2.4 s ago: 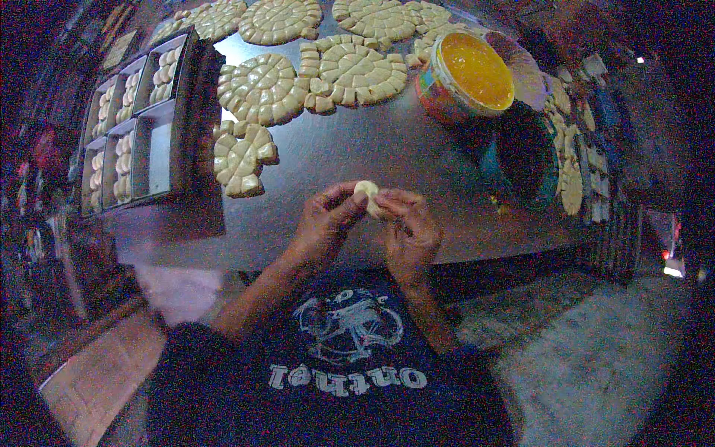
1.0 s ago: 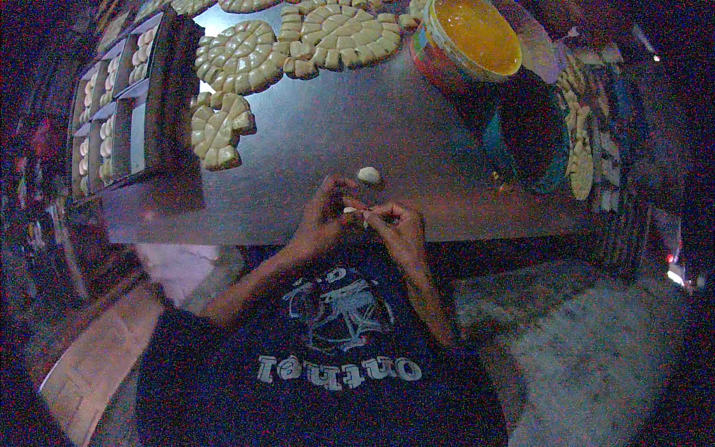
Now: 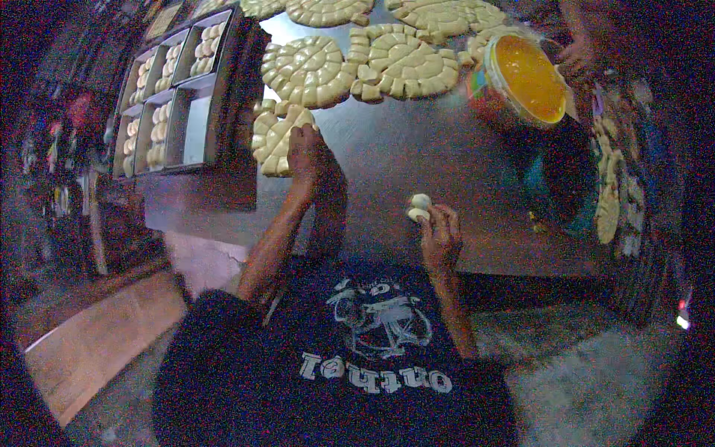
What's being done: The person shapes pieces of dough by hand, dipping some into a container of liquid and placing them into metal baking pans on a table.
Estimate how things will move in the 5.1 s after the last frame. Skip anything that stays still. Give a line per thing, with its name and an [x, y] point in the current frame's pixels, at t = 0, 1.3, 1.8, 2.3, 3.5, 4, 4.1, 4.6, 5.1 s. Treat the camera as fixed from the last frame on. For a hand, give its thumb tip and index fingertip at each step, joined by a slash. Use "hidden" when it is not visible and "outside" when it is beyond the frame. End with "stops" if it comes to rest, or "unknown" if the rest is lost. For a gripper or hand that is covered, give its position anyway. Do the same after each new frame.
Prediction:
small dough piece: [418, 215] hidden [404, 225] stops
small dough piece: [304, 129] hidden [544, 241] [526, 199] [476, 207] [422, 198] [412, 204] [385, 217] [354, 184]
left hand: [318, 138]/[310, 130] [485, 239]/[496, 227] [486, 239]/[484, 235] [382, 185]/[376, 181] [462, 200]/[471, 210] [419, 203]/[416, 184] [410, 209]/[408, 192] [365, 184]/[377, 190] [337, 180]/[347, 169]
right hand: [425, 218]/[430, 208] [448, 235]/[450, 215] [551, 238]/[550, 221] [536, 202]/[530, 193] [495, 220]/[506, 183] [431, 230]/[430, 216] [426, 233]/[424, 221] [402, 221]/[395, 202] [347, 186]/[359, 170]

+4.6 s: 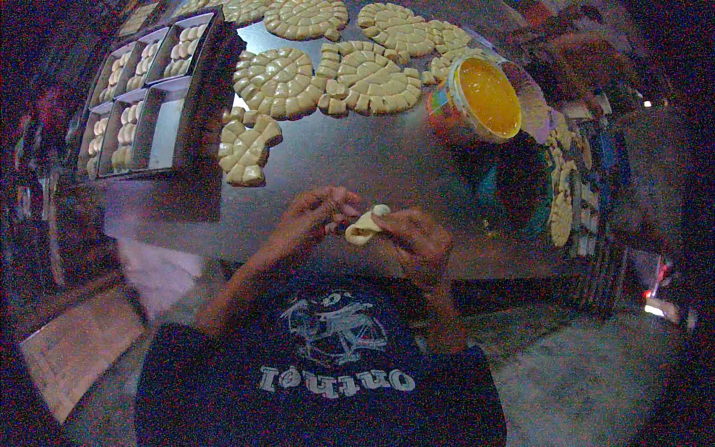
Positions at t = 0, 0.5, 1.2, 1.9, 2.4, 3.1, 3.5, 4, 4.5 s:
small dough piece: [363, 228] [326, 193] [336, 200] [375, 251] [365, 250] [368, 257] stops
small dough piece: hidden hidden hidden hidden hidden hidden hidden [270, 201] [359, 245]
small dough piece: hidden hidden hidden hidden hidden [247, 181] [258, 194] [237, 252] [308, 171]
left hand: [346, 200]/[355, 203] [319, 197]/[327, 185] [330, 193]/[339, 194] [372, 244]/[368, 245] [372, 258]/[374, 224] [235, 182]/[217, 176] [255, 214]/[258, 217] [224, 256]/[223, 252] [297, 179]/[288, 169]
right hand: [383, 232]/[379, 216] [331, 202]/[342, 187] [340, 221]/[335, 205] [378, 249]/[376, 248] [369, 258]/[371, 244] [373, 260]/[377, 249] [290, 215]/[276, 199] [284, 213]/[277, 198] [360, 256]/[367, 241]

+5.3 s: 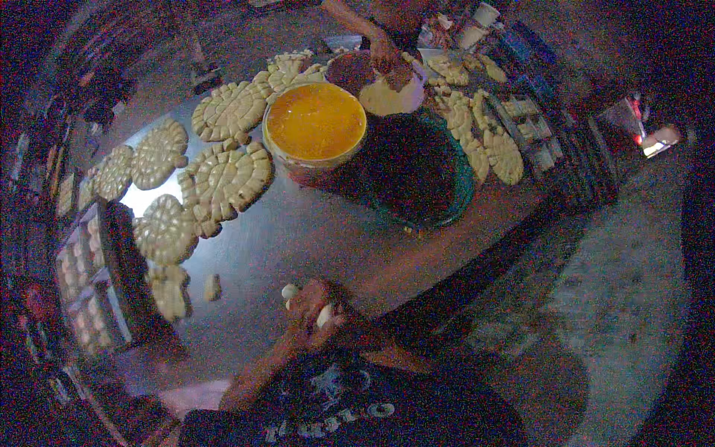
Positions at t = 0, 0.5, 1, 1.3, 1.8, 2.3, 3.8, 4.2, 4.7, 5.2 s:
small dough piece: [325, 316] [382, 92] [368, 126] [369, 124] [388, 98] [333, 281] [224, 327] [219, 314] [220, 319] [229, 330]
left hand: [338, 320]/[336, 301] [250, 293]/[248, 286] [245, 323]/[243, 314] [247, 318]/[245, 307] [304, 283]/[295, 269] [316, 280]/[335, 276] [236, 304]/[248, 297] [238, 312]/[242, 291] [235, 301]/[246, 292] [241, 318]/[247, 308]
right hand: [327, 311]/[318, 296] [389, 109]/[379, 102] [362, 125]/[354, 129] [362, 119]/[351, 122] [390, 100]/[376, 84] [348, 276]/[339, 242] [249, 321]/[232, 308] [249, 307]/[250, 295] [255, 318]/[240, 312] [259, 313]/[250, 305]

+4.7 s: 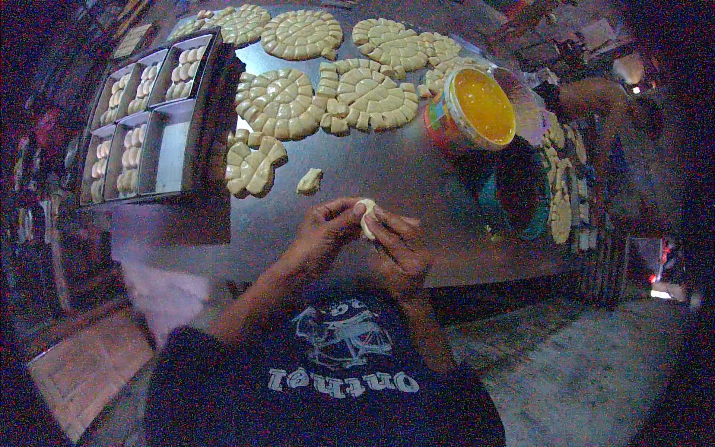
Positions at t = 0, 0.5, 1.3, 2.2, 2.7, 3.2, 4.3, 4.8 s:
small dough piece: [368, 217] [369, 234] hidden [395, 235] [419, 249] [426, 249] stops
small dough piece: [309, 181] [309, 181] [309, 181] [309, 181] [329, 180] [376, 215] [556, 161] [503, 130]
left hand: [361, 207]/[369, 205] [363, 230]/[368, 222] [358, 242]/[358, 240] [374, 228]/[374, 209] [317, 184]/[311, 171] [355, 211]/[359, 207] [426, 228]/[422, 214] [342, 241]/[332, 228]
right hand: [374, 237]/[371, 221] [375, 235]/[376, 220] [368, 245]/[369, 246] [397, 243]/[398, 231] [416, 248]/[415, 240] [373, 211]/[370, 201] [545, 164]/[540, 148] [489, 123]/[485, 122]

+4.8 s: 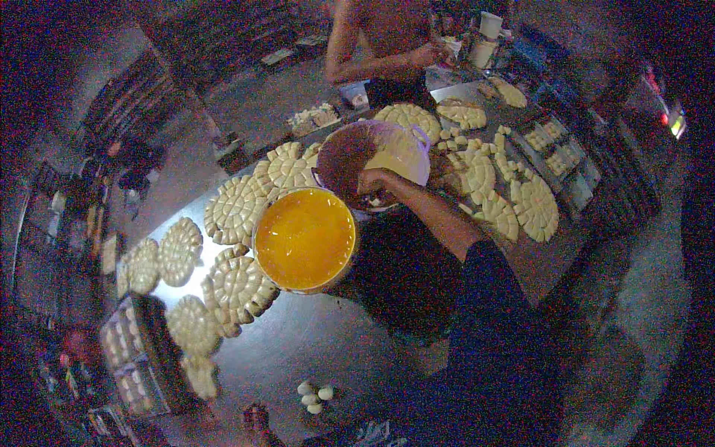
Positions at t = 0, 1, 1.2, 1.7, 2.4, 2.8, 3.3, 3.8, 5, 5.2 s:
small dough piece: [374, 200] [340, 289] [324, 360] [262, 392] [252, 420] [231, 413] [233, 410] [234, 412] [292, 409] [301, 409]
left hand: [254, 409]/[252, 399] [323, 345]/[337, 333] [329, 371]/[335, 358] [266, 392]/[267, 385] [260, 414]/[263, 402] [244, 398]/[252, 388] [244, 405]/[248, 390] [250, 395]/[260, 386] [306, 401]/[293, 373] [306, 397]/[290, 367]
right hand: [366, 197]/[364, 199] [352, 286]/[338, 245] [339, 363]/[328, 322] [298, 389]/[289, 372] [284, 410]/[271, 401] [250, 410]/[234, 401] [260, 398]/[262, 389] [265, 415]/[247, 408] [320, 388]/[320, 374] [327, 392]/[325, 380]

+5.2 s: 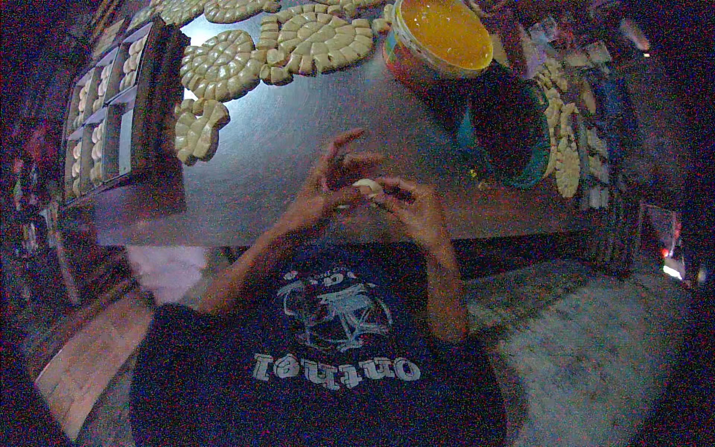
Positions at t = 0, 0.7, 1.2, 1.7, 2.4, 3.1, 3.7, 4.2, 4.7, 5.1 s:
small dough piece: [368, 189] [354, 241] [360, 255] stops
small dough piece: hidden [187, 168] [218, 197] [280, 213] [493, 222] [486, 111] [488, 93] [477, 165] [362, 207] [289, 201]
left hand: [366, 181]/[359, 135] [197, 177]/[185, 175] [221, 212]/[218, 211] [245, 223]/[237, 210] [432, 250]/[433, 242] [203, 253]/[201, 235] [239, 229]/[230, 213] [417, 194]/[428, 188] [318, 213]/[323, 221] [275, 208]/[276, 192]
right hand: [377, 198]/[377, 183] [376, 233]/[383, 219] [265, 218]/[267, 204] [279, 221]/[284, 198] [481, 218]/[487, 188] [484, 109]/[470, 99] [494, 97]/[479, 84] [492, 183]/[486, 124] [388, 226]/[410, 179] [315, 242]/[303, 214]

